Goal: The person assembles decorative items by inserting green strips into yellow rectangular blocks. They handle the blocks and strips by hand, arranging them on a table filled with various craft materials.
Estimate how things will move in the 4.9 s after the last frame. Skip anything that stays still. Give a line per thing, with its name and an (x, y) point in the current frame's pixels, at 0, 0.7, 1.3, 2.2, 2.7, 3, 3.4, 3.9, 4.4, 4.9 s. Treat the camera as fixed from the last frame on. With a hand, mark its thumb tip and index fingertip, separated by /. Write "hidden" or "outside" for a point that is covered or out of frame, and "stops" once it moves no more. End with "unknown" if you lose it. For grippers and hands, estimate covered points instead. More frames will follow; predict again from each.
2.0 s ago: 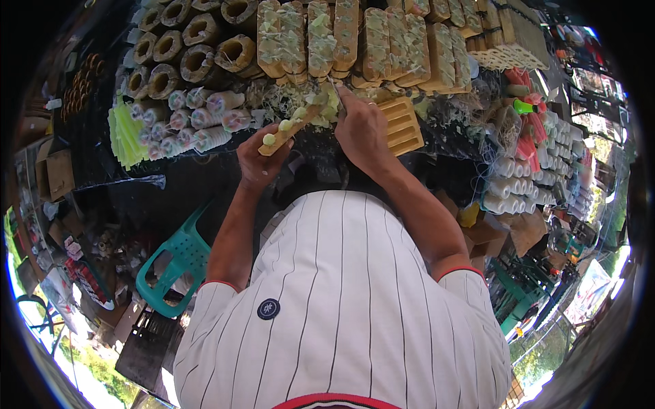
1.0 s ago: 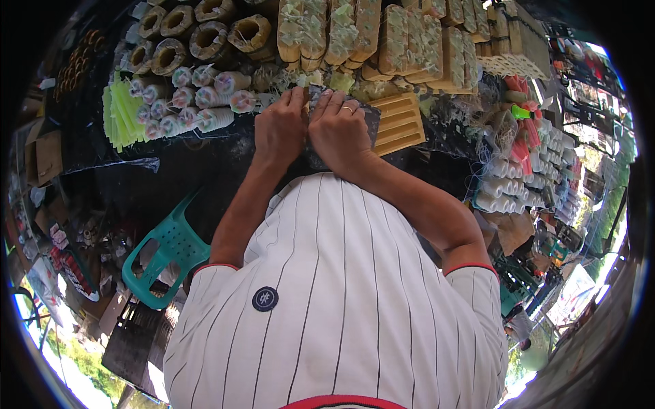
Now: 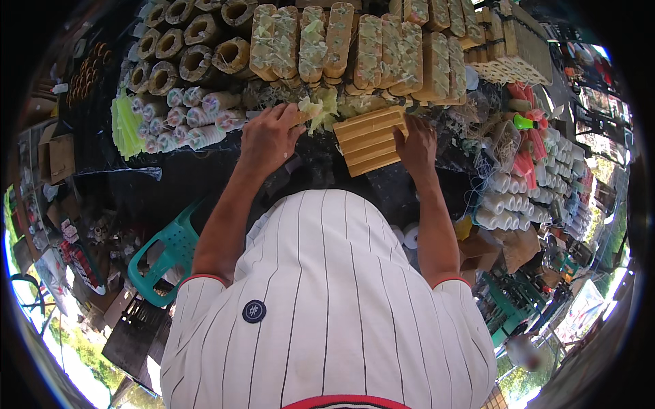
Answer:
yellow grooved mold half: (299, 117) (289, 133) (292, 137) (290, 136) (289, 136) (286, 125) (290, 128) (287, 122) (273, 133) (276, 134)
green candle: hidden hidden (284, 109) (243, 129) stops
left hand: (296, 127)/(294, 107) (307, 139)/(307, 132) (293, 142)/(285, 135) (295, 144)/(281, 135) (294, 139)/(280, 129) (293, 136)/(281, 129) (291, 132)/(286, 121) (288, 129)/(287, 116) (286, 126)/(277, 112) (295, 136)/(285, 114)
right hand: (392, 130)/(404, 112) (293, 87)/(301, 105) (283, 120)/(305, 133) (260, 111)/(289, 126) (267, 97)/(286, 105) (280, 123)/(292, 121) (280, 120)/(288, 116) (278, 113)/(289, 109) (260, 129)/(275, 127) (279, 127)/(290, 118)

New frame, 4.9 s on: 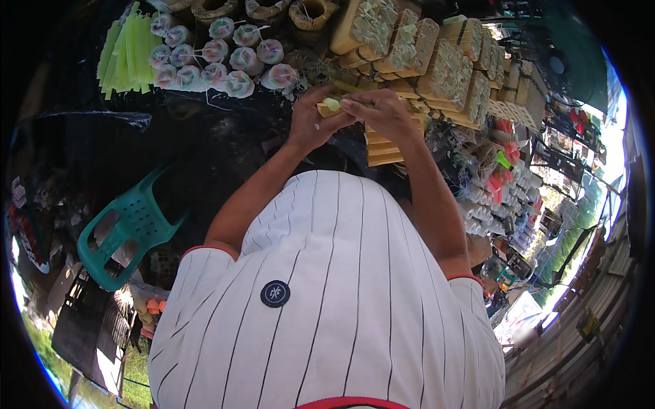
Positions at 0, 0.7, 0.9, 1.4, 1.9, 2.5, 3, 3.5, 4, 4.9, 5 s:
yellow grooved mold half: (330, 109) (332, 114) (333, 113) (332, 139) (331, 138) (334, 137) (331, 136) (332, 128) (329, 133) (324, 110) (326, 110)
green candle with wax lump: hidden hidden (324, 110) (314, 139) (314, 139) (315, 138) (322, 136) (345, 130) (330, 133) (400, 121) (403, 126)
green candle: hidden hidden hidden (331, 151) (330, 150) (333, 138) (333, 132) (380, 137) (404, 96) (405, 103) (410, 108)
green candle: hidden hidden hidden (348, 158) (344, 152) (344, 144) (341, 149) (339, 129) (337, 139) (418, 156) (423, 159)
green candle: (350, 88) (350, 88) (350, 88) (350, 88) (350, 88) (350, 88) (350, 88) (350, 88) (393, 109) (452, 146) (457, 150)
left hand: (354, 118)/(343, 93) (355, 122)/(344, 100) (345, 126)/(324, 92) (316, 127)/(324, 128) (311, 138)/(311, 133) (311, 125)/(317, 131) (311, 131)/(303, 127) (307, 122)/(310, 130) (303, 128)/(303, 137) (305, 107)/(291, 110) (316, 113)/(298, 111)
right hand: (345, 104)/(348, 98) (348, 101)/(349, 102) (350, 120)/(352, 111) (322, 116)/(328, 103) (312, 100)/(319, 99) (328, 99)/(328, 91) (337, 80)/(333, 84) (359, 83)/(361, 85) (335, 96)/(333, 94) (449, 109)/(451, 112) (452, 117)/(454, 120)

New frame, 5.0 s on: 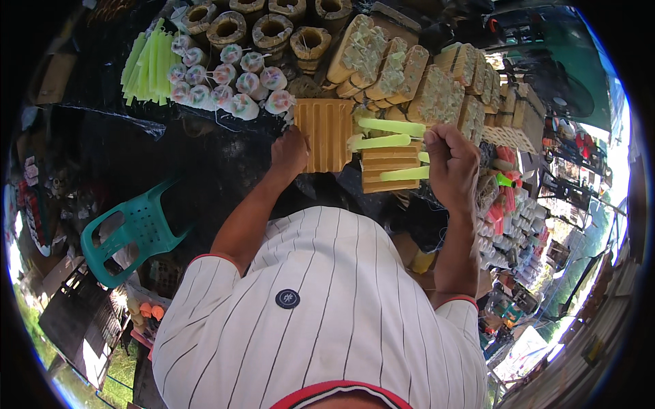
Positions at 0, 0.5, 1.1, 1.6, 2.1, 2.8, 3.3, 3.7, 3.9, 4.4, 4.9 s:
yellow grooved mold half: (323, 135) (378, 151) stops
green candle with wax lump: (382, 142) (436, 137) (427, 129) (449, 139) (464, 143) (472, 153) (472, 118) (486, 127) (518, 134) (510, 132) (487, 147)
green candle: (391, 127) (431, 105) (427, 98) (441, 105) (453, 114) (456, 112) (458, 83) (475, 85) stops
green candle: (404, 175) (435, 153) (411, 82) (432, 94) (445, 103) (445, 119) (439, 103) (453, 114) (467, 144) (469, 160) (457, 168)
green candle: (424, 156) (428, 128) (431, 103) (455, 111) (467, 121) (464, 92) (451, 60) (458, 75) stops
left hand: (313, 137)/(297, 135) (418, 184)/(436, 154) (453, 133)/(447, 125) (467, 137)/(463, 115) (481, 146)/(474, 123) (479, 109)/(471, 104) (458, 80)/(452, 49) (488, 134)/(503, 130) (514, 138)/(528, 138) (528, 132)/(521, 126) (511, 139)/(505, 123)
right hand: (429, 130)/(432, 134) (485, 73)/(472, 76) (428, 177)/(429, 164) (451, 186)/(445, 174) (455, 177)/(466, 173) (469, 188)/(479, 183) (484, 148)/(491, 138) (487, 157)/(493, 153) (432, 167)/(440, 164) (426, 157)/(433, 157) (456, 163)/(462, 160)

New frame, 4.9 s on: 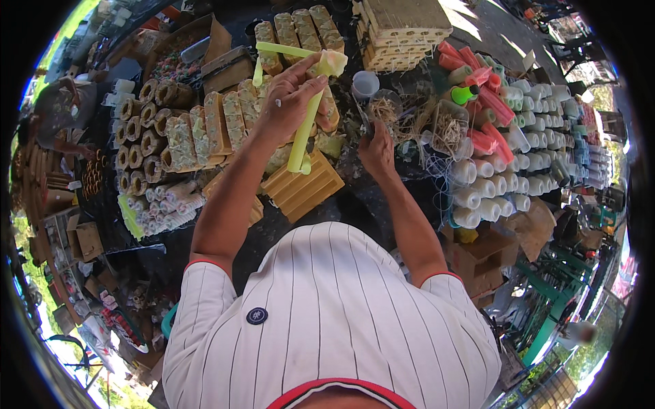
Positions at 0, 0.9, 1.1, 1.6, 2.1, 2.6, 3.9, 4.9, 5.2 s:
green candle with wax lump: (309, 116) (324, 184) (324, 185) (320, 177) stops
green candle: (306, 165) hidden hidden hidden (294, 209) (296, 211) (304, 204) (291, 205) (292, 205)
small knife: (369, 130) (348, 149) (347, 148) (364, 132) (355, 142) (343, 140) stops
left hand: (323, 77)/(323, 59) (327, 139)/(335, 127) (327, 143)/(334, 130) (327, 143)/(334, 128) (331, 141)/(335, 122) (337, 143)/(341, 123) (329, 135)/(342, 126) stops
right hand: (366, 132)/(372, 122) (347, 155)/(354, 151) (346, 153)/(354, 151) (367, 133)/(357, 133) (356, 151)/(361, 131) (346, 147)/(347, 125) stops

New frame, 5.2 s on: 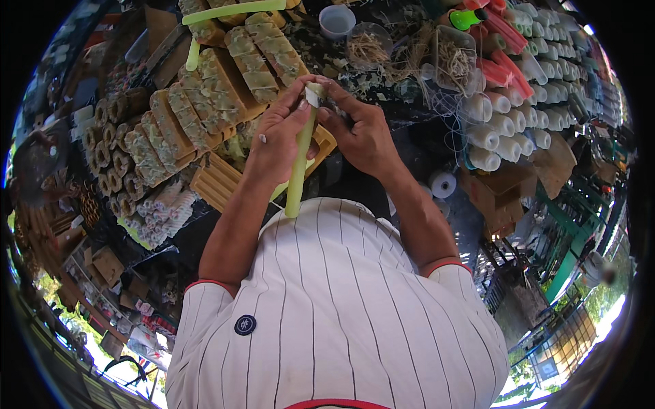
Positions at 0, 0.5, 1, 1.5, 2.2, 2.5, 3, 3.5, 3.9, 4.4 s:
green candle with wax lump: (303, 151) (300, 150) (296, 151) (300, 151) (318, 122) (308, 136) (313, 126) (324, 115) (319, 120) (271, 149)
green candle: (280, 189) (288, 179) (292, 173) (305, 161) (276, 162) (255, 133) (254, 135) (253, 153) (256, 148) (260, 150)
small knife: (320, 101) (318, 113) (325, 100) (326, 106) (339, 120) (338, 126) (361, 97) (333, 119) (371, 84) (368, 115)
left hand: (307, 103)/(316, 79) (301, 99)/(315, 78) (304, 99)/(324, 83) (318, 105)/(325, 88) (327, 128)/(325, 111) (332, 136)/(327, 124) (337, 131)/(327, 116) (328, 122)/(332, 101) (331, 129)/(325, 107) (337, 154)/(339, 135)
right hand: (320, 113)/(325, 83) (320, 120)/(324, 82) (329, 108)/(324, 85) (333, 115)/(333, 87) (342, 130)/(336, 99) (342, 138)/(329, 114) (360, 104)/(354, 97) (340, 137)/(334, 100) (369, 93)/(365, 83) (350, 128)/(346, 130)

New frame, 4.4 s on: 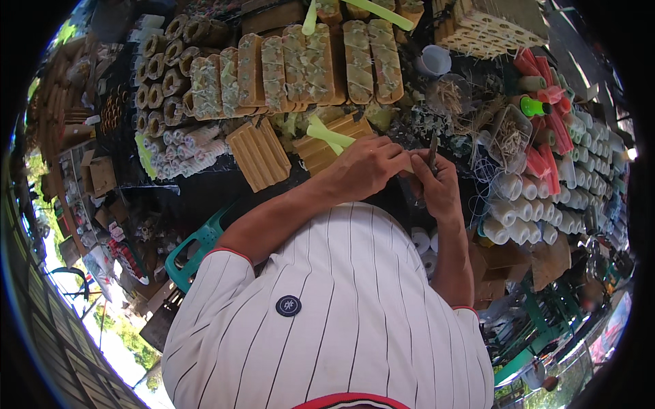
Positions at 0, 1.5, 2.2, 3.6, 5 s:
yellow grooved mold half: (330, 144) (330, 144) (330, 144) (330, 144) (359, 162)
green candle with wax lump: (338, 140) (240, 194) (141, 155) hidden hidden
green candle: (327, 136) (258, 188) (137, 149) hidden hidden
left hand: (391, 173)/(403, 158) (224, 185)/(234, 173) (147, 161)/(134, 156) (149, 155)/(142, 148) (329, 193)/(322, 168)
right hand: (413, 156)/(407, 156) (285, 198)/(283, 192) (227, 193)/(231, 189) (300, 202)/(313, 193) (377, 183)/(379, 169)

